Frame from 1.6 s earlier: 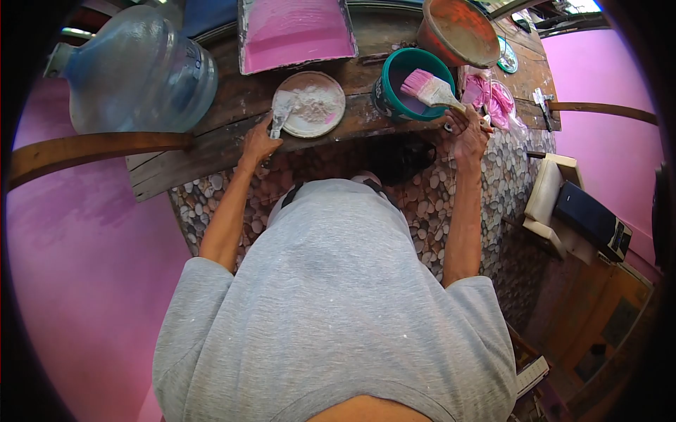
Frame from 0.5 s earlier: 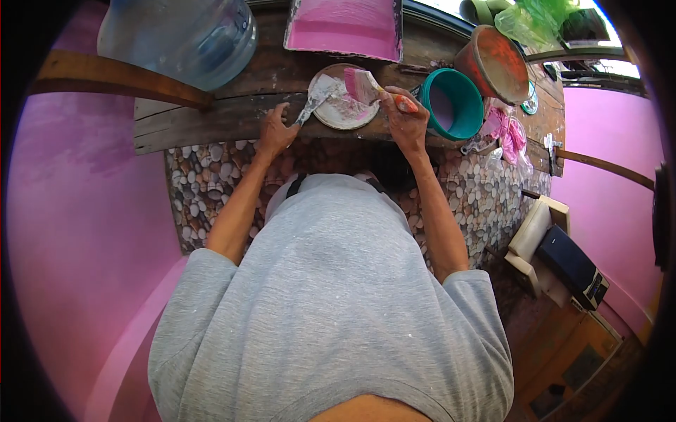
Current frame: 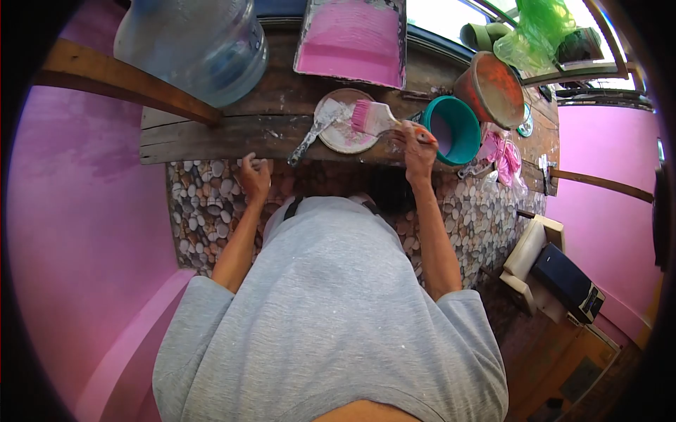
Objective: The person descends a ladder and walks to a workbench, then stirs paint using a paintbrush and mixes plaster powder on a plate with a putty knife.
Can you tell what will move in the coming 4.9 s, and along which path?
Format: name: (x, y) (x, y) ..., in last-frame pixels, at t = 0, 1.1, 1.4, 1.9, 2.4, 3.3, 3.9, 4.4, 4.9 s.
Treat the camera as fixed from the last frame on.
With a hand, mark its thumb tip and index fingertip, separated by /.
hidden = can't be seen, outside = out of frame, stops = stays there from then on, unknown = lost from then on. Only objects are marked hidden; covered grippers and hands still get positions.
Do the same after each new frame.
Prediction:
paintbrush with pink bristles: (381, 120) (375, 27) (370, 32) (376, 31) (382, 32) (350, 22) (311, 31) outside (378, 17)
left hand: (265, 160)/(255, 155) (295, 274)/(295, 275) (301, 271)/(300, 272) (302, 274)/(304, 275) (304, 269)/(305, 271) (290, 274)/(292, 275) stops
right hand: (406, 123)/(403, 122) (379, 17)/(386, 21) (365, 19)/(373, 21) (378, 28)/(378, 26) (390, 28)/(387, 27) (366, 10)/(367, 14) (311, 34)/(312, 35) outside (381, 13)/(379, 11)

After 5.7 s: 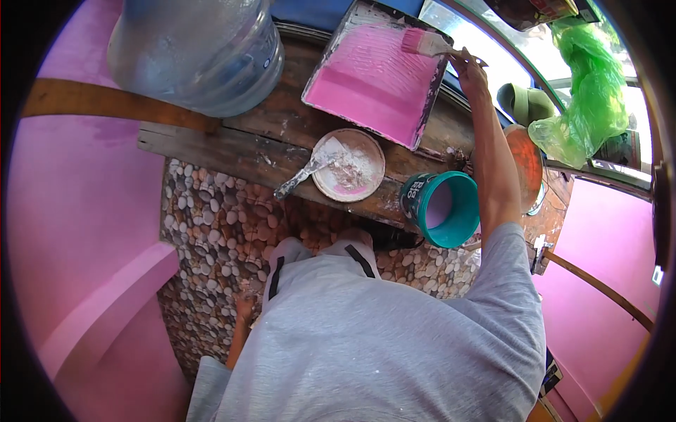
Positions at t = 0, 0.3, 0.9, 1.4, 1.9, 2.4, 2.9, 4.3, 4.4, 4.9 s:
plaster-coated putty knife: (309, 169) (309, 169) (309, 169) (309, 169) (313, 164) (380, 191) (453, 237) (445, 208) (445, 210) (459, 212)
left hand: (254, 294)/(255, 293) (252, 295)/(251, 294) (241, 223)/(238, 224) (293, 194)/(284, 182) (300, 192)/(294, 183) (355, 235)/(352, 225) (426, 220)/(417, 209) (304, 213)/(300, 210) (306, 212)/(303, 209) (314, 200)/(310, 196)
right hand: (451, 56)/(452, 55) (467, 75)/(468, 66) (470, 272)/(463, 269) (399, 259)/(394, 259) (375, 245)/(375, 242) (359, 226)/(349, 231) (439, 275)/(434, 274) (458, 221)/(459, 218) (457, 223)/(460, 218) (472, 246)/(477, 237)

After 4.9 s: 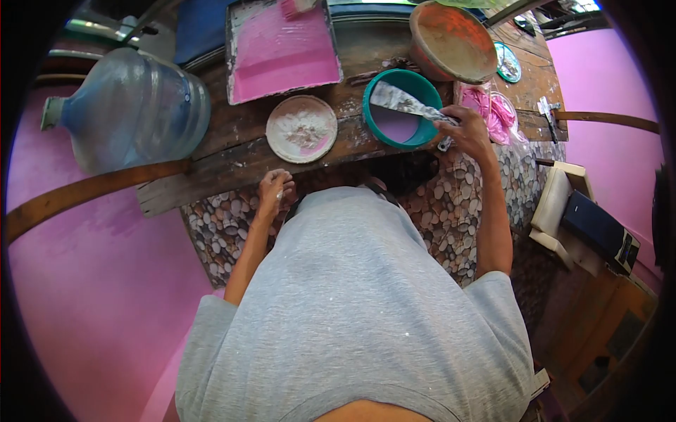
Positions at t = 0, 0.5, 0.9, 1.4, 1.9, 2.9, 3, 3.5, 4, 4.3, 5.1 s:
plaster-coated putty knife: (412, 105) (317, 133) (323, 137) (311, 143) (317, 140) (328, 134) (323, 138) (322, 132) (329, 138) (328, 138) (316, 157)
left hand: (285, 172)/(283, 171) (280, 179)/(283, 180) (288, 180)/(289, 178) (257, 207)/(258, 206) (256, 210)/(258, 209) (260, 213)/(262, 212) (260, 214)/(262, 212) (259, 216)/(261, 215) (259, 213)/(261, 213) (259, 211)/(260, 210) (296, 181)/(306, 182)
right hand: (436, 126)/(441, 116) (337, 155)/(340, 141) (336, 163)/(338, 149) (326, 166)/(326, 159) (332, 159)/(332, 150) (340, 155)/(341, 144) (338, 157)/(337, 146) (335, 152)/(334, 140) (342, 157)/(342, 145) (341, 160)/(342, 150) (319, 177)/(326, 166)

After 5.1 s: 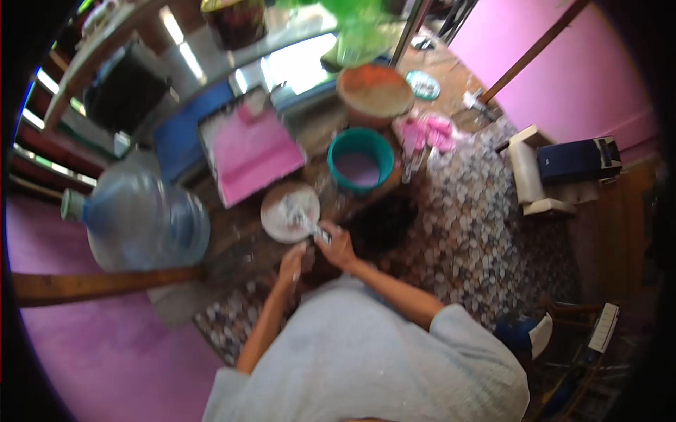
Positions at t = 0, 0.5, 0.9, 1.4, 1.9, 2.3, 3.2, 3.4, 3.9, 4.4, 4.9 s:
plaster-coated putty knife: (311, 225) (280, 237) (281, 247) (267, 256) (262, 256) (260, 260) stops
teal plastic bucket: (360, 160) (360, 160) (358, 163) (347, 171) (323, 191) (314, 197) (304, 200) stops
left hand: (302, 247)/(310, 247) (298, 246)/(299, 244) (297, 257)/(299, 253) (280, 265)/(284, 264) (271, 265)/(276, 265) (268, 269)/(273, 269) stops
right hand: (318, 237)/(321, 227) (371, 193)/(379, 193) (378, 176)/(382, 174) (368, 178)/(374, 178) (338, 195)/(348, 194) (323, 201)/(336, 200) (307, 202)/(321, 201) stops

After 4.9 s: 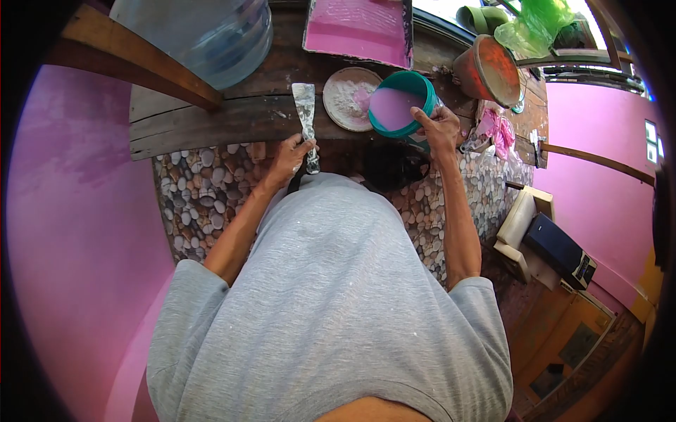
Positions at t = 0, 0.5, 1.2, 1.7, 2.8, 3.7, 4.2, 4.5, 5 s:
plaster-coated putty knife: (307, 127) (318, 124) (369, 123) (400, 125) (391, 103) (367, 124) (371, 126) (378, 132) (394, 130)
teal plastic bucket: (402, 104) (436, 99) (449, 107) stops
left hand: (313, 141)/(315, 144) (323, 142)/(324, 143) (376, 145)/(377, 145) (370, 139)/(367, 137) (271, 170)/(268, 169) (264, 186)/(261, 185) (266, 180)/(263, 178) (274, 175)/(270, 173) (267, 181)/(264, 179)
right hand: (415, 109)/(430, 121) (460, 115)/(462, 119) (446, 141)/(446, 144) (405, 153)/(406, 142) (400, 126)/(403, 115) (388, 147)/(387, 135) (391, 149)/(390, 136) (400, 154)/(400, 142) (414, 158)/(418, 148)

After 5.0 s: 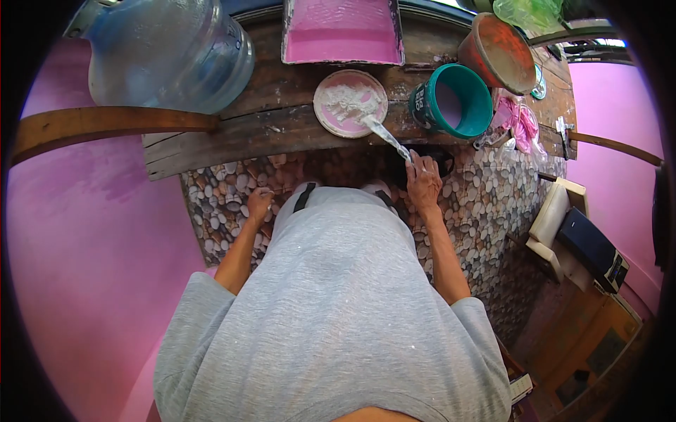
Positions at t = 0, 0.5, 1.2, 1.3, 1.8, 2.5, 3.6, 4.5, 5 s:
plaster-coated putty knife: (386, 135) (386, 130) (401, 123) (395, 122) (385, 113) (377, 112) (356, 95) (357, 103) (367, 94)
right hand: (410, 164)/(413, 152) (405, 153)/(407, 142) (420, 143)/(422, 134) (415, 140)/(416, 131) (406, 133)/(406, 123) (394, 126)/(395, 119) (367, 105)/(370, 105) (360, 109)/(366, 106) (383, 102)/(388, 102)

